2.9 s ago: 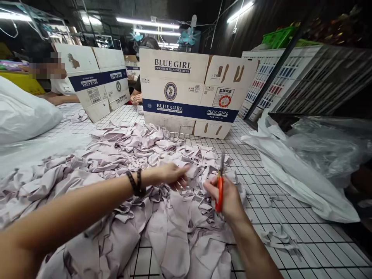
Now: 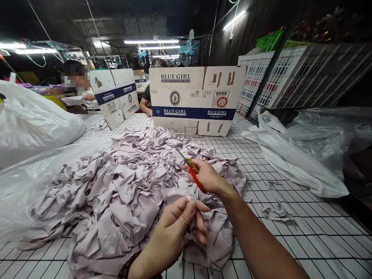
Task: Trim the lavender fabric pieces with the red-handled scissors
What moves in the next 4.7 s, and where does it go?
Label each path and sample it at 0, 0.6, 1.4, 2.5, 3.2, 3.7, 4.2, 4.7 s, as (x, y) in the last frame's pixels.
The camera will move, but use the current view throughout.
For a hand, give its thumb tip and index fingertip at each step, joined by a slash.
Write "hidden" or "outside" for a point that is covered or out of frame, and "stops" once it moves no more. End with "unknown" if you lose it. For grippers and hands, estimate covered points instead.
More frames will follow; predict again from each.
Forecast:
red and yellow handled scissors: (191, 167) (203, 202) (215, 201) hidden (205, 223) (204, 226) (204, 226) (205, 229)
lavender fabric piece: (201, 213) (189, 214) (192, 219) (186, 215) (189, 221) stops
left hand: (198, 204)/(207, 212) (180, 200)/(185, 211) (177, 199)/(182, 211) (180, 206)/(187, 221) (185, 212)/(187, 233) stops
right hand: (188, 171)/(193, 170) (186, 202)/(194, 200) (199, 205)/(202, 200) unknown

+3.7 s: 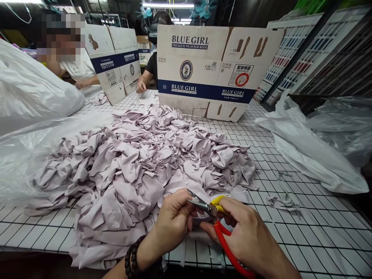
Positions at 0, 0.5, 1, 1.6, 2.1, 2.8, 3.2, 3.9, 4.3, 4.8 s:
red and yellow handled scissors: (214, 212) (214, 212) (214, 215) (230, 205) (214, 186) (213, 186) (220, 181) (231, 203) (243, 221) (243, 236)
lavender fabric piece: (196, 208) (195, 207) (196, 208) (199, 206) (194, 207) (194, 210) (193, 213) (195, 194) stops
left hand: (199, 198)/(196, 218) (198, 199)/(197, 220) (201, 199)/(198, 221) (199, 199)/(195, 221) (180, 221)/(178, 244) (187, 190)/(186, 188) (194, 192)/(195, 196) (195, 153)/(194, 152) (213, 204)/(231, 236) (219, 210)/(227, 237)
right hand: (204, 222)/(219, 222) (206, 221)/(217, 220) (205, 222)/(224, 227) (212, 212)/(229, 218) (204, 193)/(206, 184) (208, 193)/(208, 188) (208, 190)/(206, 183) (218, 213)/(221, 209) (227, 223)/(233, 222) (241, 233)/(246, 242)

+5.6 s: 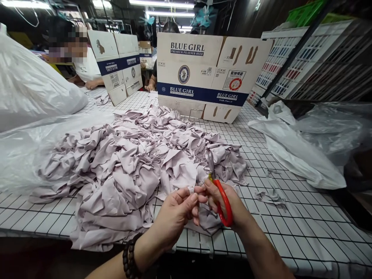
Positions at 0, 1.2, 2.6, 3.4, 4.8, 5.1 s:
red and yellow handled scissors: (215, 186) (193, 178) (199, 196) (201, 200) (226, 163) (216, 143)
lavender fabric piece: (186, 182) (178, 173) (180, 177) (179, 178) (129, 144) (138, 83)
left hand: (203, 194)/(203, 190) (177, 179)/(183, 191) (183, 186)/(183, 199) (185, 186)/(188, 201) (141, 122)/(145, 127) (161, 96)/(155, 88)
right hand: (203, 180)/(203, 193) (175, 182)/(182, 179) (192, 205)/(202, 201) (194, 206)/(206, 207) (211, 166)/(212, 168) (213, 147)/(215, 147)

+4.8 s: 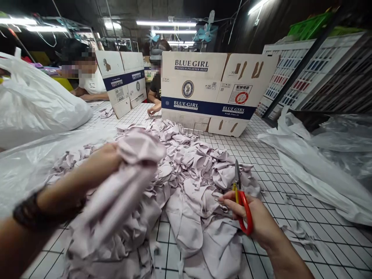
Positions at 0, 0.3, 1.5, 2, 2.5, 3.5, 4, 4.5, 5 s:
red and yellow handled scissors: (239, 194) (224, 164) (223, 211) (210, 224) (221, 212) (214, 237) (213, 240) (214, 244) (230, 233)
lavender fabric piece: (127, 177) (139, 102) hidden hidden hidden hidden hidden hidden hidden
lavender fabric piece: (189, 219) (189, 219) (202, 227) (193, 218) (197, 220) (197, 213) (196, 213) (196, 211) (197, 216)
left hand: (141, 151)/(145, 154) (164, 115)/(157, 106) (199, 238)/(215, 252) (190, 229)/(205, 240) (187, 222)/(191, 237) (197, 229)/(197, 249) (197, 230)/(198, 249) (196, 233)/(202, 249) (198, 251)/(204, 277)
right hand: (221, 198)/(222, 197) (221, 169)/(222, 169) (202, 237)/(200, 231) (193, 229)/(197, 221) (203, 213)/(208, 208) (209, 251)/(217, 245) (207, 250)/(217, 250) (210, 247)/(224, 259) (217, 223)/(217, 243)

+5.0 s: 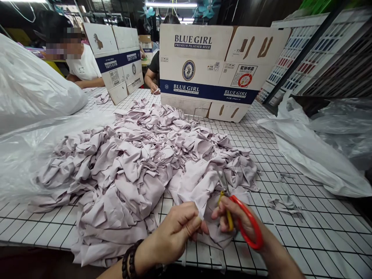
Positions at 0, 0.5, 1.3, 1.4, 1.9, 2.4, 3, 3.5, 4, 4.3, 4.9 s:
red and yellow handled scissors: (230, 203) (236, 209) (270, 143) (238, 147) (218, 216) (208, 209) (207, 206) (211, 207) (212, 216) (212, 218) (213, 219)
lavender fabric piece: (198, 194) (199, 193) (207, 203) (201, 198) (185, 190) (186, 189) (185, 187) stops
left hand: (202, 216)/(207, 236) (170, 208)/(175, 222) (117, 169)/(126, 180) (139, 159)/(144, 166) (184, 214)/(177, 224) (185, 211)/(182, 215) (188, 209)/(192, 217) (190, 204)/(196, 214) (193, 209)/(197, 221) stops
right hand: (219, 195)/(218, 212) (218, 212)/(226, 213) (247, 155)/(249, 150) (224, 157)/(229, 154) (203, 224)/(211, 227) (197, 217)/(200, 208) (190, 206)/(192, 202) (199, 216)/(206, 212) (204, 225)/(212, 220) (206, 225)/(213, 220) (209, 224)/(213, 220)

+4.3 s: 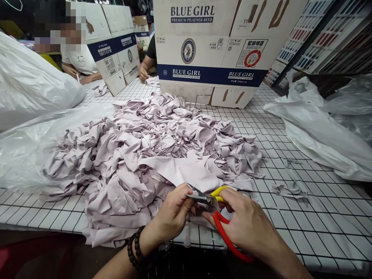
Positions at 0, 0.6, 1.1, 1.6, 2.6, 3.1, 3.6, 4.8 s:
red and yellow handled scissors: (214, 205) (215, 206) (215, 207) (216, 207) (237, 200) (240, 188) (239, 157) (204, 151)
lavender fabric piece: (185, 174) (185, 174) (186, 175) (186, 175) (188, 182) (203, 194) (199, 213) (160, 198)
left hand: (194, 197)/(197, 208) (194, 196)/(198, 209) (194, 194)/(199, 209) (195, 194)/(202, 208) (192, 195)/(205, 188) (192, 193)/(192, 180) (170, 159)/(186, 168) (140, 194)/(169, 193)
right hand: (207, 211)/(215, 207) (211, 210)/(215, 207) (209, 207)/(216, 208) (210, 207)/(218, 212) (206, 198)/(215, 197) (213, 193)/(219, 191) (228, 164)/(237, 168) (177, 195)/(189, 182)

